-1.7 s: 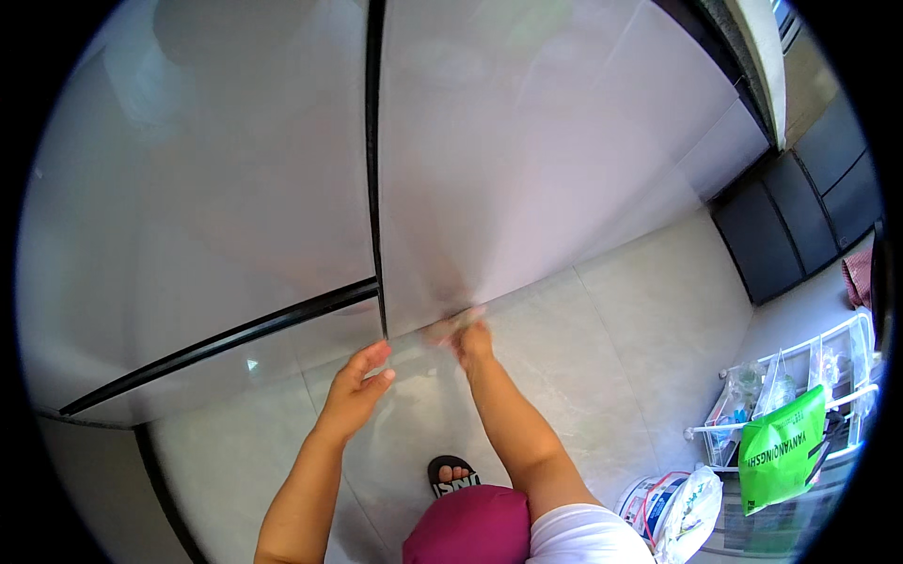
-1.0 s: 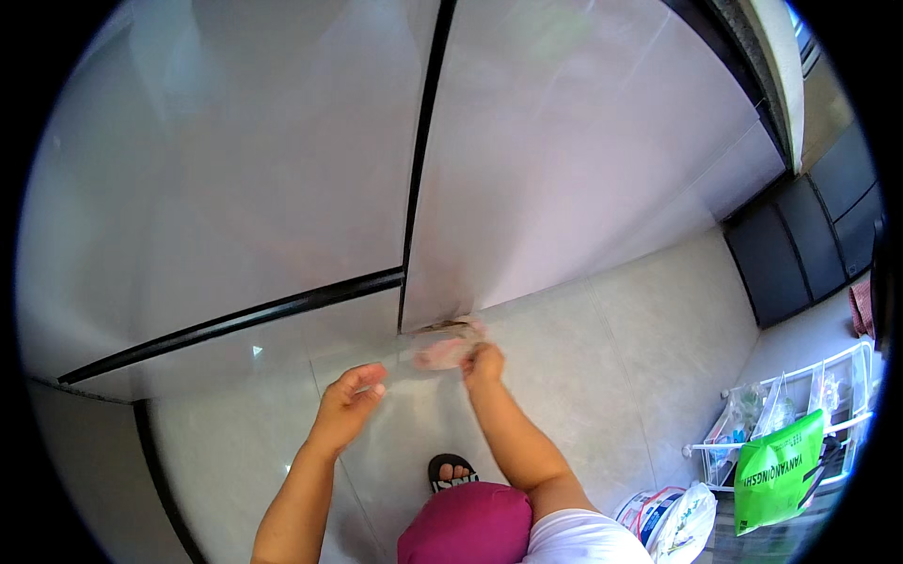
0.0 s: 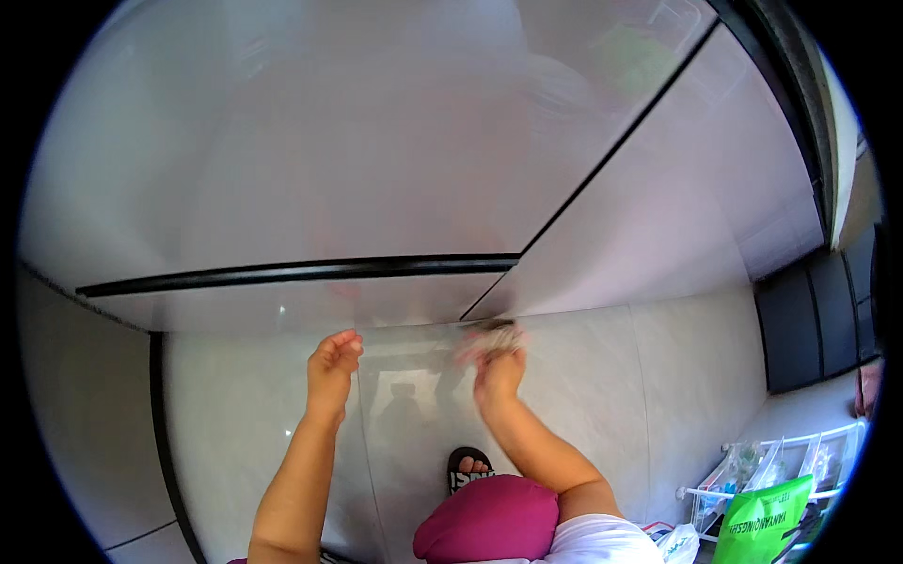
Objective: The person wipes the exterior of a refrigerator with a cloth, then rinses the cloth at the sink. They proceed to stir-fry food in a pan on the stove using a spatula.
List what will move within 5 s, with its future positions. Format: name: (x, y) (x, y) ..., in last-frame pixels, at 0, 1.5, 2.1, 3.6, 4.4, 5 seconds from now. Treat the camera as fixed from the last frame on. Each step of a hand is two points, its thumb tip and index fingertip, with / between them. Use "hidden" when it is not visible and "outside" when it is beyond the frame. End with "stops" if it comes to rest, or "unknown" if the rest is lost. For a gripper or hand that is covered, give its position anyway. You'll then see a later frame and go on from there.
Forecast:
pink and white cloth: (490, 341) (292, 322) (337, 330) (340, 327) (343, 336) (314, 323)
left hand: (359, 343)/(356, 333) (300, 321)/(284, 315) (318, 314)/(317, 313) (325, 312)/(326, 323) (333, 322)/(332, 325) (341, 320)/(326, 318)
right hand: (491, 339)/(496, 323) (369, 355)/(361, 334) (381, 353)/(378, 343) (399, 374)/(395, 365) (376, 338)/(371, 323) (385, 357)/(378, 342)

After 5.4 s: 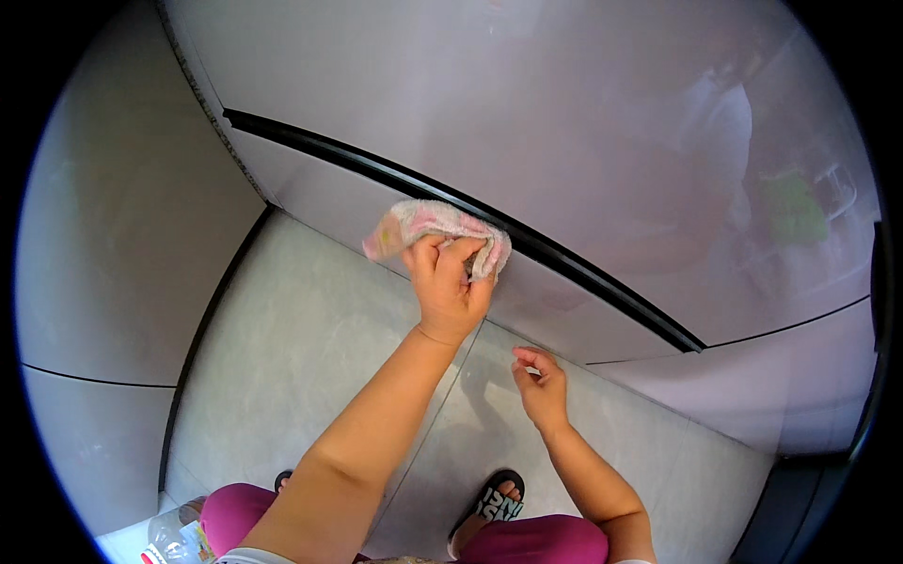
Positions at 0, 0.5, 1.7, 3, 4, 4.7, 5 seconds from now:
pink and white cloth: (437, 230) (463, 275) (529, 274) (457, 243) (273, 155) (238, 149) (298, 153)
left hand: (483, 257)/(475, 244) (474, 290)/(456, 279) (511, 233)/(479, 232) (477, 265)/(477, 246) (295, 169)/(286, 149) (242, 136)/(235, 127) (308, 167)/(292, 140)
right hand: (516, 367)/(515, 351) (509, 376)/(508, 363) (508, 385)/(505, 376) (470, 389)/(466, 381) (447, 298)/(442, 282) (448, 318)/(443, 304) (441, 332)/(435, 319)

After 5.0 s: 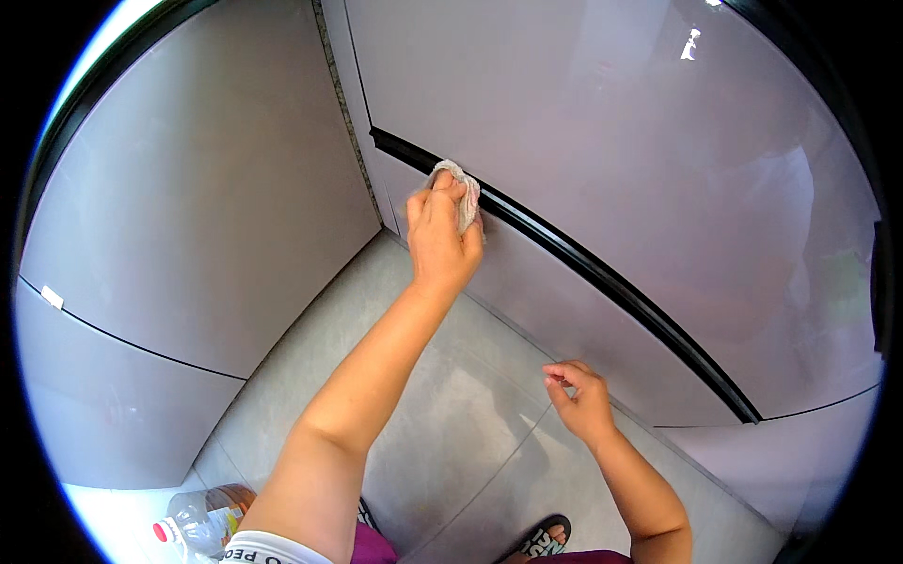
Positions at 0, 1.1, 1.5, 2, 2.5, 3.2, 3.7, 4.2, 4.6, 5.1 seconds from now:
pink and white cloth: (454, 193) (596, 285) (711, 401) (569, 272) (700, 404) (585, 355) (661, 390) (691, 410) (701, 395) (687, 406)
left hand: (460, 208)/(452, 180) (613, 320)/(620, 293) (725, 436)/(749, 411) (600, 295)/(593, 267) (710, 439)/(732, 420) (581, 364)/(570, 333) (661, 420)/(686, 409) (697, 436)/(715, 429) (700, 429)/(722, 427) (681, 432)/(706, 424)
right hand: (551, 382)/(548, 370) (564, 395)/(564, 382) (555, 403)/(552, 392) (570, 404)/(567, 395) (568, 409)/(567, 398) (606, 373)/(609, 360) (659, 420)/(660, 412) (684, 431)/(683, 426) (702, 425)/(703, 419) (686, 429)/(692, 418)

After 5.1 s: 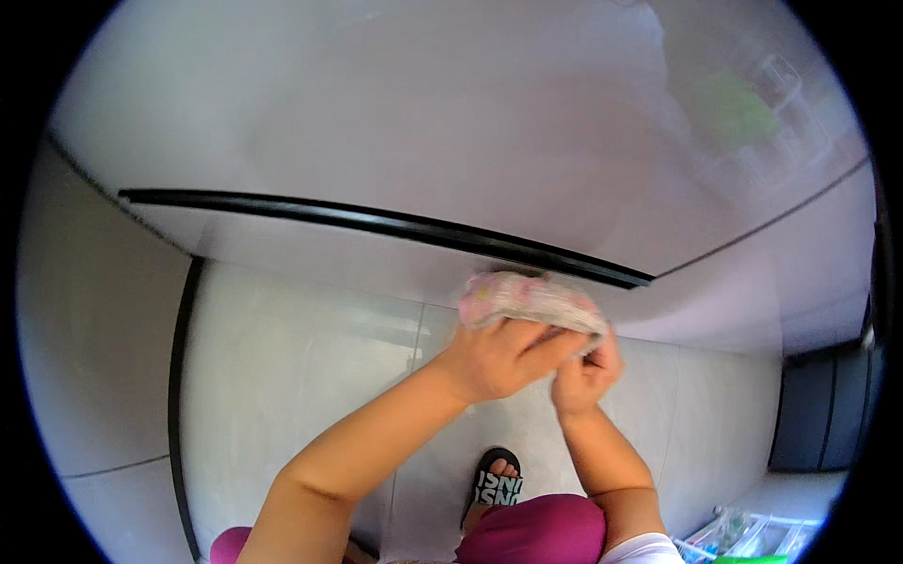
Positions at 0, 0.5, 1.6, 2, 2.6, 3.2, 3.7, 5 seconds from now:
pink and white cloth: (529, 302) (386, 298) (312, 288) (303, 289) (284, 294) (292, 292) (299, 293) (294, 285)
left hand: (541, 335)/(565, 315) (421, 305)/(416, 281) (295, 326)/(293, 318) (301, 324)/(299, 318) (304, 324)/(306, 318) (282, 308)/(295, 305) (280, 311)/(290, 308) (246, 304)/(270, 296)
right hand: (549, 327)/(552, 310) (425, 325)/(435, 293) (334, 303)/(316, 289) (334, 299)/(314, 281) (325, 303)/(304, 289) (347, 304)/(325, 293) (347, 308)/(333, 298) (340, 302)/(328, 290)

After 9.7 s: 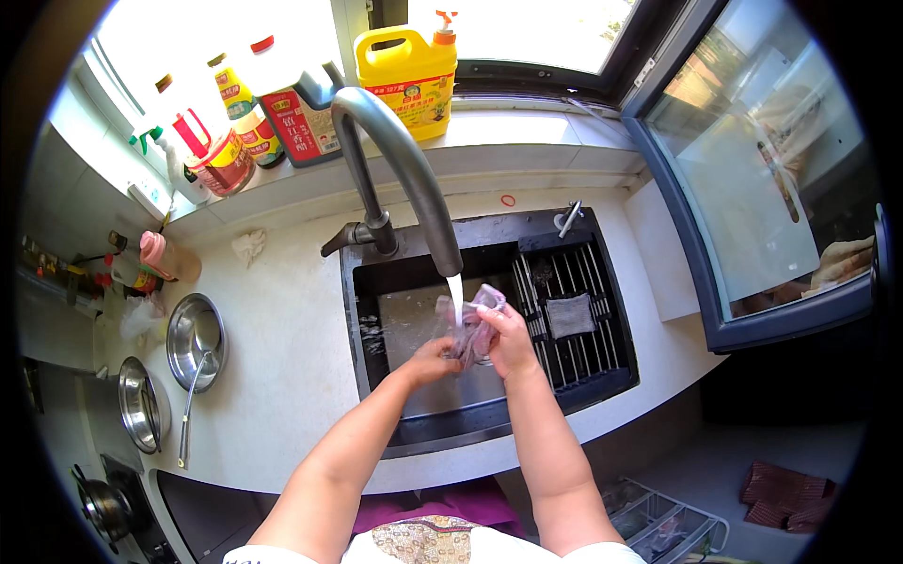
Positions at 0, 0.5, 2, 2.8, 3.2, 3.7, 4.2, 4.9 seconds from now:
pink and white cloth: (471, 324) (434, 324) (456, 325) (456, 343) (453, 334) (463, 350) (419, 335) (412, 346)
left hand: (460, 365)/(467, 351) (462, 332)/(464, 324) (436, 314)/(459, 320) (441, 330)/(445, 341) (450, 341)/(440, 322) (458, 346)/(446, 324) (484, 313)/(481, 312) (458, 345)/(457, 323)
right hand: (482, 310)/(476, 299) (450, 357)/(456, 322) (452, 331)/(467, 322) (460, 352)/(461, 339) (467, 371)/(469, 352) (484, 333)/(483, 334) (485, 317)/(471, 324) (461, 347)/(462, 331)

